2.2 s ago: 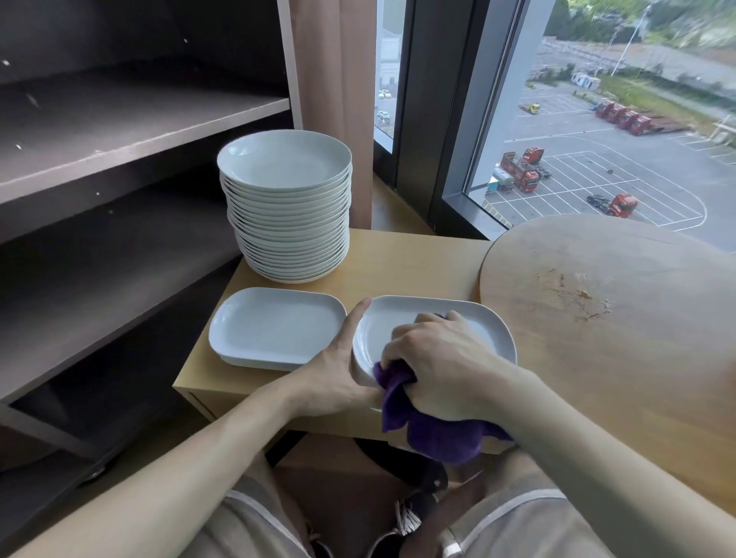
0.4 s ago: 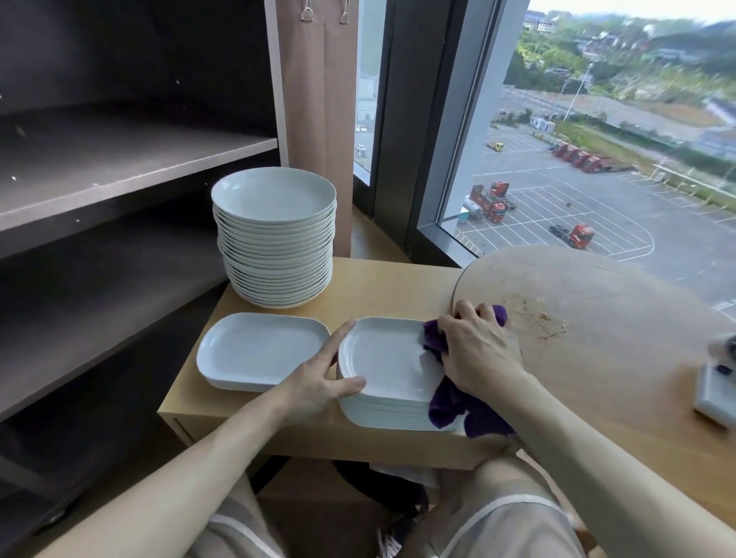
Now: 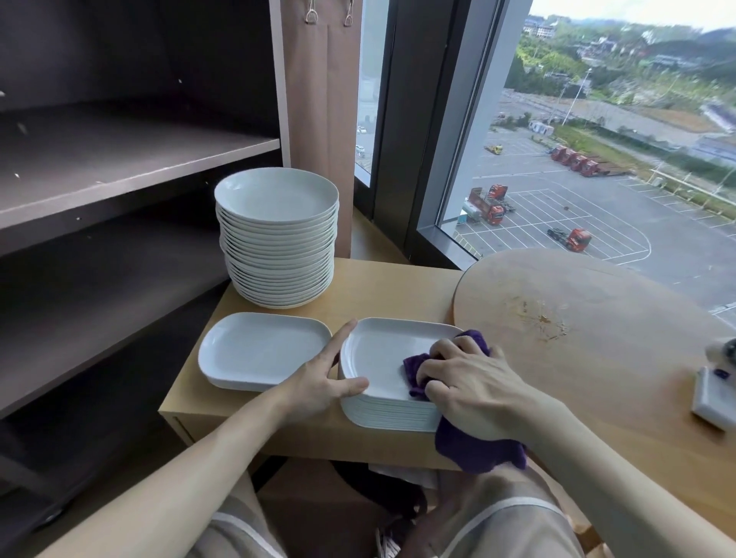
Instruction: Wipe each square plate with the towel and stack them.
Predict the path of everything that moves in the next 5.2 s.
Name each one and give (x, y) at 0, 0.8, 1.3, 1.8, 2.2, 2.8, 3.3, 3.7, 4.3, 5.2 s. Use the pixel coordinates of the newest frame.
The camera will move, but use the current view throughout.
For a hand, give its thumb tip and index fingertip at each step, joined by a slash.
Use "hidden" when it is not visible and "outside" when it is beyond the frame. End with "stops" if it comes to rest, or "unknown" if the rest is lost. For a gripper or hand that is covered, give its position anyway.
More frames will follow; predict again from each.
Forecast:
purple towel: (466, 414) (398, 391) (456, 388) (440, 387) (443, 385) (437, 381) (431, 380) (425, 380) (426, 386) (445, 386)
white rounded rectangular plate: (412, 360) (412, 360) (412, 360) (412, 360) (412, 360) (411, 351) (398, 344) (337, 321) (271, 335) (265, 346)
left hand: (370, 382)/(361, 318) (370, 381)/(358, 319) (371, 379)/(359, 314) (369, 383)/(355, 319) (373, 367)/(369, 330) (373, 359)/(357, 318) (347, 349)/(351, 323) (269, 326)/(281, 302) (201, 339)/(222, 325) (361, 388)/(346, 329)
right hand: (431, 381)/(419, 389) (363, 359)/(350, 343) (434, 353)/(429, 326) (432, 373)/(436, 338) (430, 371)/(433, 339) (427, 371)/(427, 338) (427, 376)/(422, 339) (425, 381)/(416, 347) (427, 378)/(416, 346) (444, 369)/(428, 349)

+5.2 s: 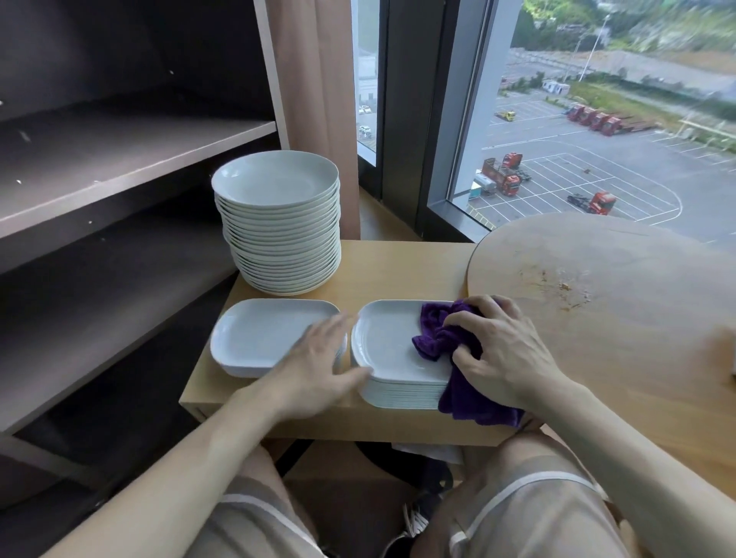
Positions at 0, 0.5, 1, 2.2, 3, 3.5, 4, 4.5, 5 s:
purple towel: (460, 362) (417, 375) (393, 374) (466, 399) (440, 354) (475, 389) (396, 384) (410, 359) (458, 379)
left hand: (373, 369)/(355, 310) (392, 382)/(366, 304) (379, 367)/(363, 296) (382, 365)/(352, 298) (394, 360)/(355, 300) (390, 363)/(352, 300) (371, 358)/(353, 300) (383, 364)/(352, 300) (384, 366)/(350, 302)
right hand: (457, 344)/(441, 325) (410, 366)/(394, 363) (358, 326)/(362, 312) (425, 357)/(417, 345) (411, 307)/(417, 297) (448, 342)/(443, 332) (364, 336)/(362, 325) (404, 307)/(406, 297) (434, 340)/(438, 325)

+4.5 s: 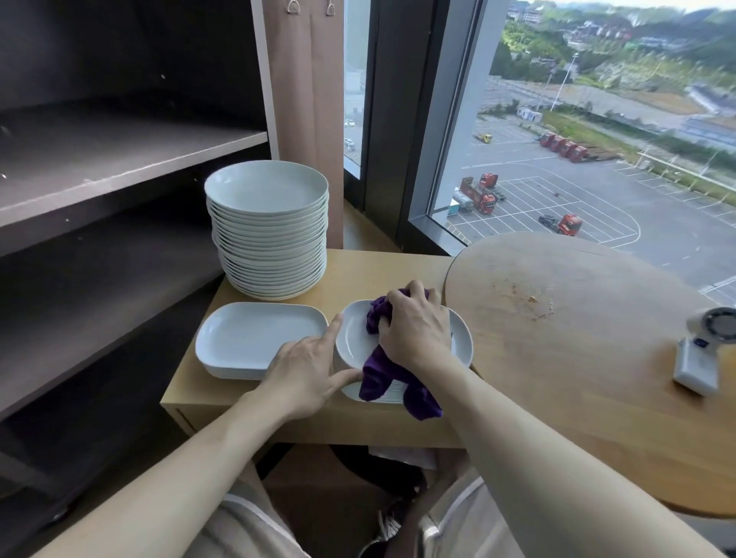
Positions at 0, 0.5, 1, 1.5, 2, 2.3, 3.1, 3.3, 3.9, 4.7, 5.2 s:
purple towel: (391, 362) (435, 381) (406, 385) (389, 368) (422, 374) (418, 368) (415, 363) stops
white rounded rectangular plate: (404, 338) (404, 338) (404, 338) (404, 338) (404, 338) (404, 338) (404, 338) (401, 337) (405, 332) (384, 326) (303, 308)
left hand: (366, 366)/(338, 306) (367, 368)/(336, 308) (371, 371)/(339, 307) (368, 368)/(344, 306) (369, 371)/(339, 307) (369, 372)/(356, 323) (350, 378)/(354, 319) (338, 374)/(335, 311) (349, 345)/(346, 305) (319, 316)/(323, 294) (226, 323)/(255, 308)
right hand: (387, 313)/(389, 305) (414, 344)/(418, 331) (376, 357)/(375, 341) (365, 325)/(367, 315) (404, 357)/(409, 330) (409, 357)/(410, 331) (410, 354)/(407, 331) (409, 354)/(405, 333) (407, 350)/(403, 329) (403, 361)/(399, 330) (406, 360)/(401, 331)

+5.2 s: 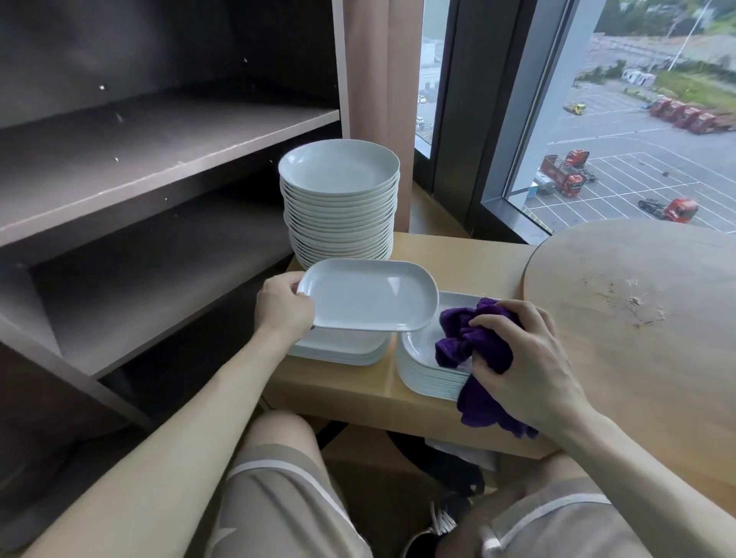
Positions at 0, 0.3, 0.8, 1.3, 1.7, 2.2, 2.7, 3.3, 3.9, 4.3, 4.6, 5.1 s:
purple towel: (481, 362) (481, 364) (479, 366) (479, 372) (452, 377) (440, 364) (473, 365) (505, 412) (438, 365) (512, 372) (512, 394) (437, 381)
white rounded rectangular plate: (368, 295) (334, 302) (326, 316) stops
left hand: (293, 303)/(321, 290) (262, 308)/(278, 286) (293, 316)/(263, 275) (434, 371)/(409, 294) (429, 369)/(409, 295) (422, 358)/(410, 290) (431, 367)/(413, 294) (431, 369)/(411, 295) (421, 360)/(414, 293) (431, 370)/(412, 295) (431, 372)/(411, 297) (423, 372)/(412, 299)
right hand: (476, 359)/(472, 326) (476, 359)/(473, 327) (474, 356)/(472, 328) (485, 357)/(459, 339) (430, 350)/(410, 338) (418, 317)/(411, 298) (459, 315)/(449, 298) (483, 358)/(468, 350) (421, 314)/(423, 303) (500, 324)/(501, 305) (496, 355)/(505, 346) (413, 344)/(415, 335)

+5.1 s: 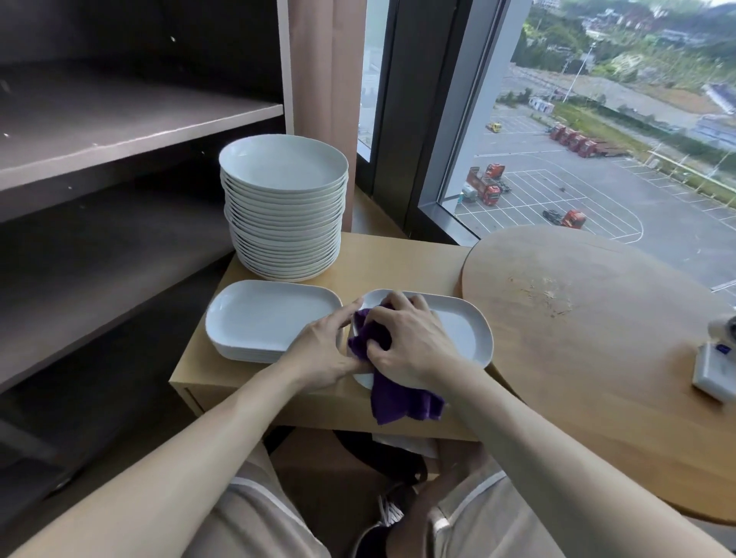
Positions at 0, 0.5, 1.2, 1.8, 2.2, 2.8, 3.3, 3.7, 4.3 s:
purple towel: (391, 374) (399, 358) (456, 379) (393, 366) (423, 359) (444, 361) (435, 358) (431, 355) (420, 360)
white rounded rectangular plate: (422, 329) (422, 329) (422, 329) (422, 329) (422, 329) (422, 329) (416, 324) (417, 313) (346, 294)
left hand: (378, 367)/(364, 296) (384, 358)/(368, 288) (385, 363)/(365, 293) (381, 360)/(367, 292) (386, 363)/(364, 294) (384, 360)/(362, 291) (378, 357)/(364, 294) (360, 316)/(366, 283) (274, 297)/(290, 263)
right hand: (368, 339)/(369, 331) (379, 305)/(385, 290) (438, 339)/(442, 327) (366, 314)/(370, 302) (406, 302)/(412, 296) (433, 347)/(437, 308) (427, 345)/(427, 308) (427, 346)/(421, 311) (417, 352)/(410, 317)

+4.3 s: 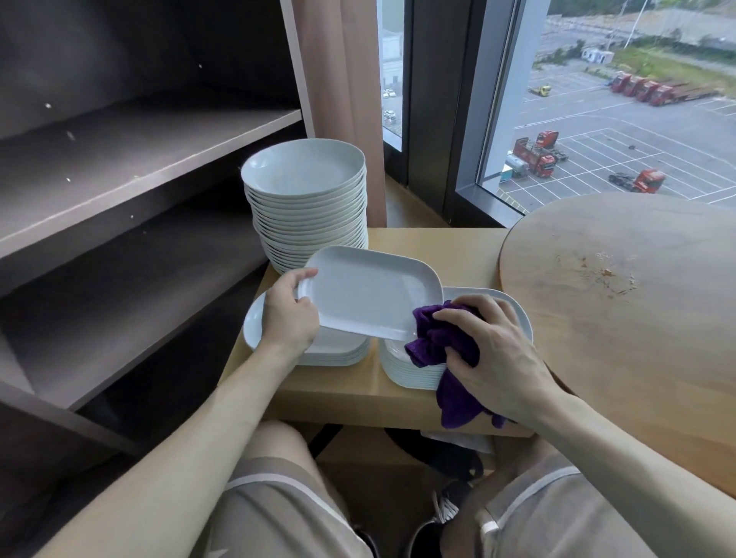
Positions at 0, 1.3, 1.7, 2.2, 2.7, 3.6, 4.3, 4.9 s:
purple towel: (451, 357) (457, 359) (452, 362) (418, 369) (422, 357) (489, 390) (426, 359) (499, 365)
white rounded rectangular plate: (370, 292) (305, 317) stops
left hand: (299, 302)/(313, 267) (315, 303)/(299, 282) (414, 363)/(388, 291) (403, 359)/(387, 293) (407, 358)/(387, 291) (410, 366)/(385, 294) (405, 350)/(387, 293) (407, 353)/(386, 294)
right hand: (447, 349)/(436, 312) (451, 347)/(448, 307) (451, 356)/(430, 337) (397, 337)/(381, 320) (403, 311)/(403, 292) (430, 344)/(455, 346) (395, 310)/(405, 300) (475, 337)/(484, 324)

